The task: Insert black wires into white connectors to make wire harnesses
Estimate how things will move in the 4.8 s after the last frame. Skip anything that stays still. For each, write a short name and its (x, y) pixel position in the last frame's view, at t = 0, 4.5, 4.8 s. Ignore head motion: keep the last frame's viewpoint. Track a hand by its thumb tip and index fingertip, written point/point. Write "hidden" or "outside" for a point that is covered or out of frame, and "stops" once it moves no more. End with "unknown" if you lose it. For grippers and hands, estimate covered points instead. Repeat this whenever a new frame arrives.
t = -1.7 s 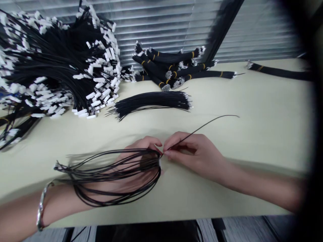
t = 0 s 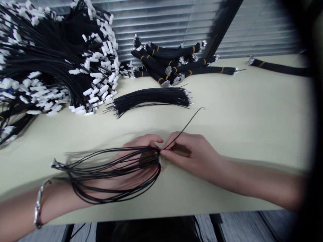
single black wire: (185, 127) hidden (155, 118)
single black wire: hidden (216, 133) (219, 140)

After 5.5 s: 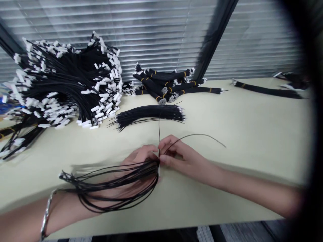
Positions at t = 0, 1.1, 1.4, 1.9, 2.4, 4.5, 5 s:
single black wire: (192, 135) (153, 134) (153, 134) (154, 134) (154, 133) hidden hidden
single black wire: hidden hidden (149, 121) (149, 132) (159, 156) stops
left hand: (157, 174)/(158, 151) (159, 174)/(165, 158) (158, 174)/(164, 158) (158, 174)/(165, 157) (159, 174)/(165, 154) unknown
right hand: (161, 156)/(161, 152) (183, 118)/(182, 119) (188, 117)/(186, 118) (183, 136)/(175, 138) (188, 186)/(188, 180) (162, 165)/(168, 168) (163, 164)/(170, 168)

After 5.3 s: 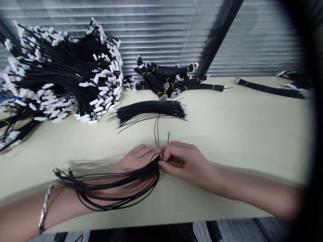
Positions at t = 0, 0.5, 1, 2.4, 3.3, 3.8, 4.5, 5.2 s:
single black wire: (158, 153) (158, 155) (157, 154) (157, 149) (158, 150) (158, 152) (174, 137) (185, 136)
right hand: (162, 162)/(169, 166) (162, 163)/(169, 169) (161, 160)/(165, 165) (162, 161)/(171, 166) (162, 161)/(171, 167) (161, 162)/(171, 169) (188, 129)/(186, 132) (188, 117)/(176, 113)

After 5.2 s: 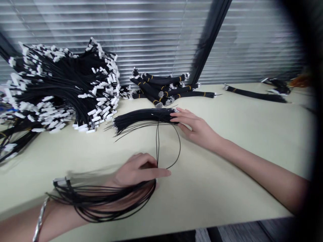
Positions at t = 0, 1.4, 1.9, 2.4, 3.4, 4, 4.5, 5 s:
single black wire: hidden hidden hidden hidden hidden (148, 124) (148, 125) (154, 130)
left hand: (160, 172)/(157, 167) (155, 176)/(159, 162) (154, 176)/(160, 158) (156, 176)/(161, 156) (155, 174)/(161, 164) (154, 176)/(162, 156) (152, 176)/(161, 155) (154, 176)/(160, 154)
right hand: (182, 124)/(171, 121) (158, 170)/(160, 172) (159, 169)/(161, 170) (158, 170)/(154, 174) (166, 140)/(162, 136) (181, 122)/(179, 123) (183, 130)/(180, 131) (159, 174)/(163, 175)

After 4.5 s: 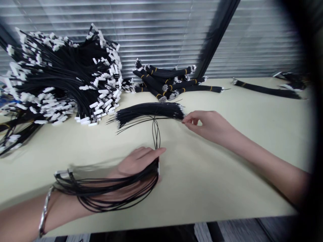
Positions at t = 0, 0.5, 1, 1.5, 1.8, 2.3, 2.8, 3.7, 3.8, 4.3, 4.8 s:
single black wire: (151, 119) (158, 124) (158, 123) (158, 123) (158, 124) (157, 125) (158, 124) (157, 126) (157, 126) (160, 123) (159, 125)
left hand: (155, 170)/(164, 150) (156, 170)/(164, 148) (157, 173)/(163, 148) (158, 173)/(164, 147) (156, 171)/(164, 143) (154, 170)/(160, 140) (155, 172)/(160, 141) (155, 170)/(161, 137) (155, 169)/(161, 138) (155, 172)/(159, 141) (156, 173)/(160, 142)
right hand: (188, 124)/(184, 125) (163, 169)/(167, 169) (162, 166)/(167, 168) (163, 166)/(165, 168) (161, 168)/(165, 170) (161, 168)/(165, 171) (161, 164)/(164, 169) (161, 166)/(169, 174) (162, 166)/(170, 174) (160, 161)/(164, 163) (161, 165)/(168, 167)

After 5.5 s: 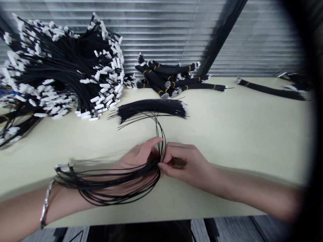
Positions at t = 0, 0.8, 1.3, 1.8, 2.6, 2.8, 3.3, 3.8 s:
single black wire: hidden hidden (152, 116) (156, 127) (162, 121) (163, 121) (188, 134) (197, 135)
right hand: (162, 164)/(171, 169) (172, 132)/(166, 130) (195, 119)/(185, 116) (165, 178)/(166, 176) (163, 163)/(167, 165) (163, 163)/(167, 166) (160, 164)/(165, 167) (160, 164)/(162, 168)

